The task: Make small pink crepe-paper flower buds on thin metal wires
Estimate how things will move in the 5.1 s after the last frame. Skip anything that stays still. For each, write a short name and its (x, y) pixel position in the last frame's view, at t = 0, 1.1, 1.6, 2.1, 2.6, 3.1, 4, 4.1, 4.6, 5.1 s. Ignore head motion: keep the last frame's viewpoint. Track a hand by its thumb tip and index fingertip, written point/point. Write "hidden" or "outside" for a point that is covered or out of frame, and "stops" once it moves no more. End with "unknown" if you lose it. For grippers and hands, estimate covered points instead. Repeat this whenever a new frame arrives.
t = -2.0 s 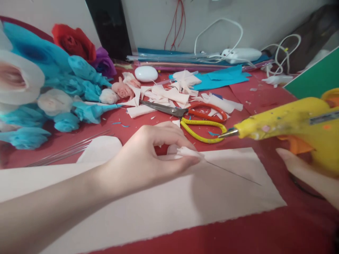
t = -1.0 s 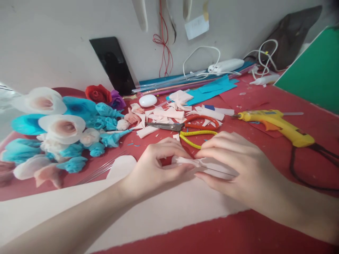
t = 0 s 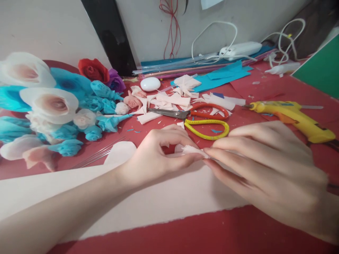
pink crepe-paper bud on a thin wire: (194, 151) (193, 151) (193, 151) (193, 153) (193, 153) (194, 153) (198, 155) stops
left hand: (204, 154)/(204, 158) (200, 157)/(205, 161) (197, 158)/(205, 161) (200, 162)/(204, 164) (200, 163)/(204, 163) (201, 163)/(205, 160) (201, 166)/(209, 165) (200, 165)/(208, 166) (199, 166)/(206, 170) (198, 166)/(210, 174)
right hand: (211, 155)/(211, 158) (209, 163)/(209, 161) (208, 162)/(207, 162) (211, 163)/(210, 165) (213, 164)/(206, 160) (218, 157)/(218, 161) (203, 162)/(208, 180) (202, 163)/(206, 181) (202, 166)/(204, 179) (208, 161)/(207, 180)

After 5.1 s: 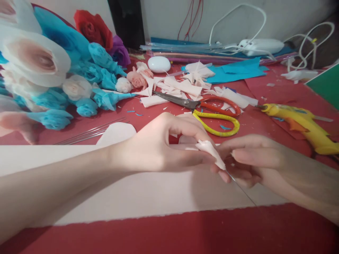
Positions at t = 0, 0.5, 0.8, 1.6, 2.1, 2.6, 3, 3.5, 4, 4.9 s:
left hand: (210, 159)/(224, 170) (213, 156)/(217, 161) (212, 156)/(215, 159) (211, 154)/(216, 161) (207, 155)/(218, 165) (209, 155)/(216, 164) (210, 155)/(217, 159) stops
right hand: (223, 155)/(216, 176) (241, 141)/(220, 154) (237, 148)/(218, 162) (245, 130)/(239, 140) (240, 127)/(241, 152) (231, 137)/(238, 149) (237, 136)/(243, 141) (248, 137)/(255, 148) (240, 138)/(247, 143) (243, 139)/(253, 145)

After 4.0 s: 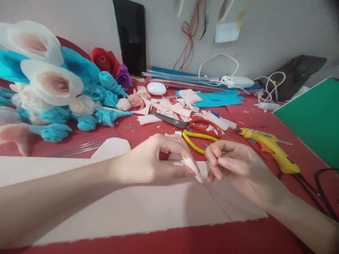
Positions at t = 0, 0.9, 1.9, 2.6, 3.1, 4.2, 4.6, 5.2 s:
pink crepe-paper bud on a thin wire: (191, 167) (191, 167) (192, 167) (191, 167) (191, 167) (190, 169) (190, 169) (180, 184)
left hand: (195, 173)/(198, 176) (194, 173)/(198, 176) (194, 174)/(198, 177) (193, 174)/(198, 177) (194, 174)/(198, 177) (190, 174)/(196, 180) (192, 173)/(198, 180) (184, 189)/(186, 199)
right hand: (215, 159)/(220, 164) (218, 160)/(224, 166) (218, 158)/(222, 161) (215, 148)/(224, 160) (220, 134)/(208, 136) (209, 175)/(212, 180) (221, 149)/(215, 149) (219, 164)/(213, 172)

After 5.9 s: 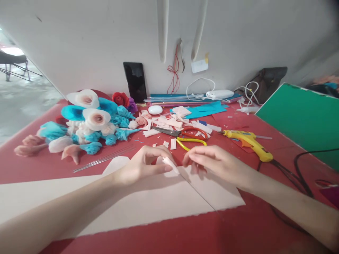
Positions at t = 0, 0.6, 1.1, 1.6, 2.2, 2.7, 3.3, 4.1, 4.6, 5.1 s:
pink crepe-paper bud on a thin wire: (170, 164) (205, 150) (218, 164) (211, 156) (179, 157) (175, 170) (176, 179) (176, 185) (176, 181) (168, 195)
small pink crepe-paper petal: hidden hidden hidden hidden (162, 161) (162, 161) (162, 163) (164, 156) (163, 158) (165, 153)
left hand: (174, 167)/(176, 171) (202, 160)/(211, 148) (211, 165)/(220, 161) (205, 160)/(212, 155) (162, 157)/(171, 161) (166, 160)/(169, 161) (164, 160)/(168, 162) (164, 153)/(167, 156) (163, 156)/(166, 158) (165, 151)/(166, 153)
right hand: (188, 157)/(183, 165) (199, 161)/(194, 163) (203, 162)/(199, 152) (196, 156)/(193, 154) (181, 163)/(182, 176) (178, 177)/(183, 185) (181, 183)/(184, 192) (182, 188)/(180, 194) (183, 185)/(180, 192) (179, 194)/(169, 194)

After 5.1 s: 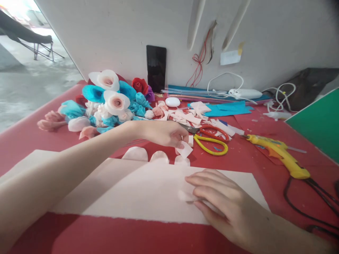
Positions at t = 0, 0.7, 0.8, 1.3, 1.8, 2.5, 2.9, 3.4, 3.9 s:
pink crepe-paper bud on a thin wire: (186, 196) (219, 163) (225, 162) (234, 150) (250, 152) (247, 149) (248, 150) (235, 138) (206, 96)
small pink crepe-paper petal: (185, 150) (207, 145) (213, 147) (221, 145) (238, 138) (246, 144) (244, 148) (234, 137) (205, 94)
left hand: (184, 147)/(183, 150) (206, 144)/(202, 146) (210, 145)/(210, 148) (221, 152)/(228, 149) (235, 138)/(242, 161) (243, 145)/(247, 173) (250, 156)/(255, 175) (240, 138)/(237, 159) (217, 92)/(217, 111)
right hand: (200, 198)/(187, 195) (220, 170)/(218, 169) (224, 168)/(221, 168) (226, 161)/(226, 168) (236, 163)/(241, 163) (228, 169)/(234, 163) (226, 165)/(232, 161) (224, 162)/(222, 164) (234, 135)/(231, 140)

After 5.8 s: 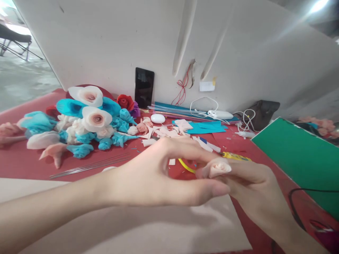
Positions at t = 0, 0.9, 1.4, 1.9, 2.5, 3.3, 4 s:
pink crepe-paper bud on a thin wire: (220, 168) (219, 172) (216, 170) (213, 162) (214, 160) (217, 163) (214, 161)
left hand: (227, 188)/(234, 184) (209, 186)/(223, 187) (209, 188)/(219, 190) (209, 179)/(215, 184) (212, 174)/(220, 179) (213, 175)/(223, 184) (213, 171)/(217, 187)
right hand: (205, 180)/(207, 179) (203, 189)/(207, 200) (208, 185)/(204, 202) (202, 186)/(201, 191) (203, 182)/(200, 187) (200, 181)/(202, 190) (200, 185)/(201, 184)

